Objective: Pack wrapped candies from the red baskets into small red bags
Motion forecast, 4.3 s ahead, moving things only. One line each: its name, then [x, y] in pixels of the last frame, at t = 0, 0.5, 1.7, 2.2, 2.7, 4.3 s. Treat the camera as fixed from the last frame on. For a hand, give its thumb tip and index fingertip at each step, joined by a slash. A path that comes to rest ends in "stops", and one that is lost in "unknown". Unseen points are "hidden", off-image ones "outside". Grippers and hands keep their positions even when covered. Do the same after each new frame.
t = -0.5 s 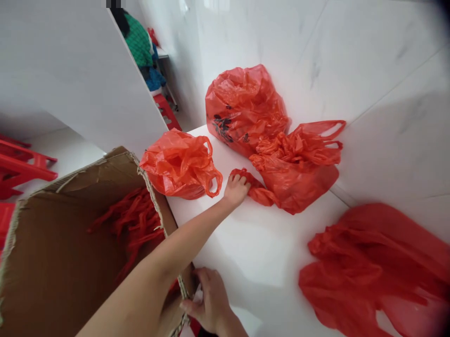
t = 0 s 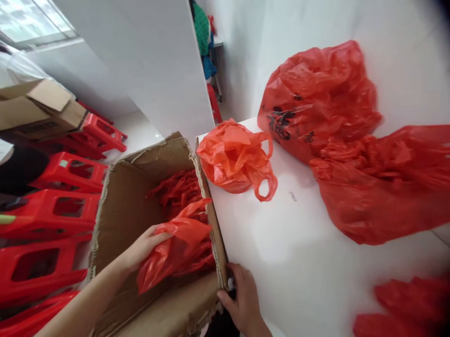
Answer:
knotted small red bag: [172, 248] hidden [197, 230] hidden hidden hidden

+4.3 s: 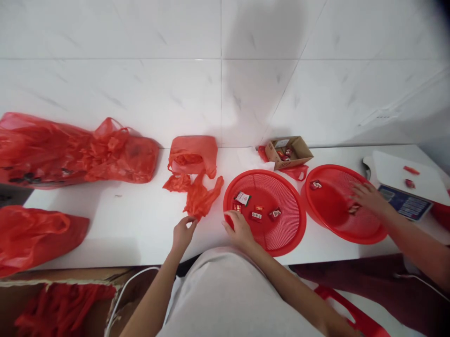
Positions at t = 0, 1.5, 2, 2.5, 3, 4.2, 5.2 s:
small red plastic bag: [200, 198] [193, 238] [194, 246] [201, 241] [191, 238] [178, 245] [193, 245]
handful of wrapped candies: [241, 200] [241, 200] [241, 200] [241, 200] [237, 205] [198, 233] [198, 242]
small red and white wrapped candies: [257, 213] [257, 213] [257, 213] [257, 213] [257, 213] [257, 213] [231, 212]
left hand: [196, 220]/[196, 220] [175, 229]/[171, 233] [177, 247]/[177, 256] [178, 248]/[176, 240] [154, 240]/[161, 239] [137, 251]/[157, 250] [172, 239]/[185, 237]
right hand: [224, 222]/[223, 214] [241, 216]/[241, 214] [211, 247]/[205, 237] unknown

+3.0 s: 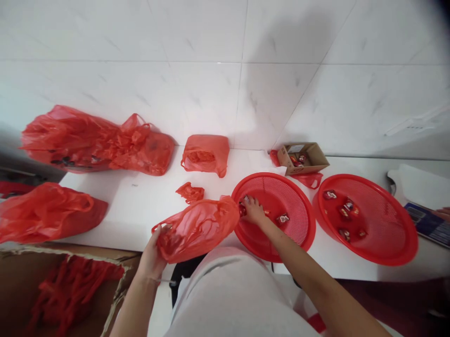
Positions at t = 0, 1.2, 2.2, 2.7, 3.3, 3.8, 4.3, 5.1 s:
small red plastic bag: [198, 229] [189, 230] [202, 231] [200, 233] [199, 236] [187, 243] [183, 245] [191, 265]
handful of wrapped candies: [244, 206] [205, 226] [204, 233] [202, 235] [200, 238] [188, 242] [183, 247] hidden
small red and white wrapped candies: [264, 217] [264, 217] [238, 210] hidden hidden hidden hidden hidden
left hand: [163, 227]/[170, 227] [150, 232]/[167, 235] [181, 226]/[193, 228] unknown
right hand: [242, 217]/[242, 201] [205, 228]/[202, 213] [231, 215]/[232, 213] [271, 219]/[272, 210] [213, 224]/[214, 219] [205, 232]/[206, 231] [231, 213]/[234, 213] [197, 246]/[182, 239]

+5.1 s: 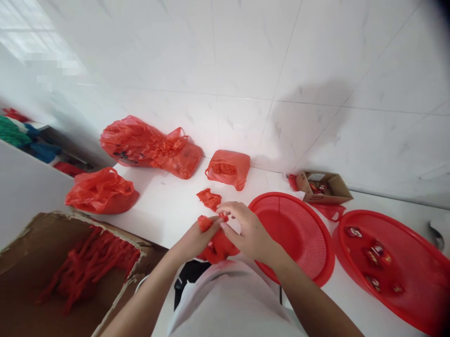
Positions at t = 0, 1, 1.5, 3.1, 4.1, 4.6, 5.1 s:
small red plastic bag: [218, 241] [222, 241] [223, 224] [224, 233] [165, 190] stops
red plastic basket: [397, 268] [397, 268] [397, 268] [397, 268] [397, 268] [405, 255] [414, 242]
handful of wrapped candies: [378, 253] [378, 253] [378, 253] [378, 253] [378, 253] [378, 253] [391, 225]
right hand: [224, 228]/[214, 219] [222, 223]/[229, 235] [251, 204]/[254, 216] [256, 203]/[257, 212] [227, 200]/[226, 200] unknown

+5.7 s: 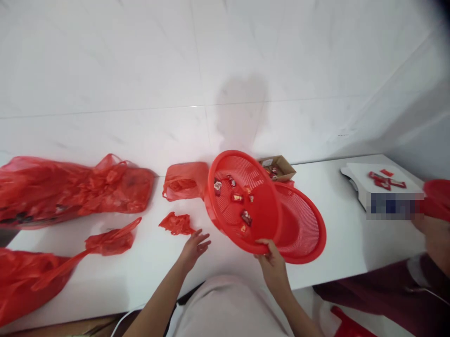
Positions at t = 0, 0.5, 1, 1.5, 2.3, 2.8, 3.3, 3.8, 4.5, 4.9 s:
small red plastic bag: [177, 224] [177, 224] [177, 224] [180, 282] [198, 246] [219, 256] [203, 239] [206, 227] [204, 254] [207, 247]
red plastic basket: [292, 223] [301, 229] stops
red plastic basket: [243, 201] [227, 220] [238, 230] stops
handful of wrapped candies: [236, 189] [231, 210] [242, 217] [242, 217] [242, 217] [242, 217] [239, 214] [243, 206] [211, 249] [229, 244]
left hand: [205, 235]/[203, 229] [178, 246]/[179, 239] [179, 236]/[180, 236] [165, 258]/[160, 277] [172, 247]/[152, 261] [185, 267]/[184, 273] [166, 254]/[173, 256] [198, 245]/[203, 238] [189, 247]/[189, 235] [195, 255]/[191, 234]
right hand: [259, 252]/[256, 243] [248, 257]/[244, 251] [262, 271]/[256, 259] [195, 261]/[189, 258] [221, 248]/[223, 248] [245, 231]/[241, 230] [230, 208]/[231, 206] [244, 197]/[237, 206] [207, 240]/[206, 247] [225, 224]/[222, 226]

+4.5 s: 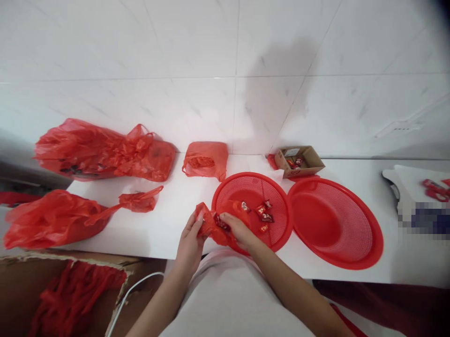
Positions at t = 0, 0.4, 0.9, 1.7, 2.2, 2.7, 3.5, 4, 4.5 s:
small red plastic bag: [214, 227] [218, 222] [216, 223] [224, 237] [222, 231] [218, 221] [219, 228] [220, 226] [215, 222]
handful of wrapped candies: [224, 223] [241, 222] [237, 225] [235, 218] [226, 215] [228, 218] [225, 216] [229, 222] [224, 227]
left hand: [205, 216]/[205, 206] [210, 224]/[207, 205] [210, 217]/[208, 202] [220, 225]/[222, 222] [216, 219]/[213, 226] [215, 210]/[214, 218] [224, 214]/[225, 223] [229, 217]/[228, 224] [221, 218]/[213, 198]
right hand: [221, 214]/[219, 220] [239, 204]/[236, 206] [237, 216]/[234, 224] [233, 225]/[235, 213] [231, 228]/[231, 212] [230, 229]/[231, 233] [228, 230]/[225, 238] [239, 227]/[236, 250] [229, 226]/[227, 235]

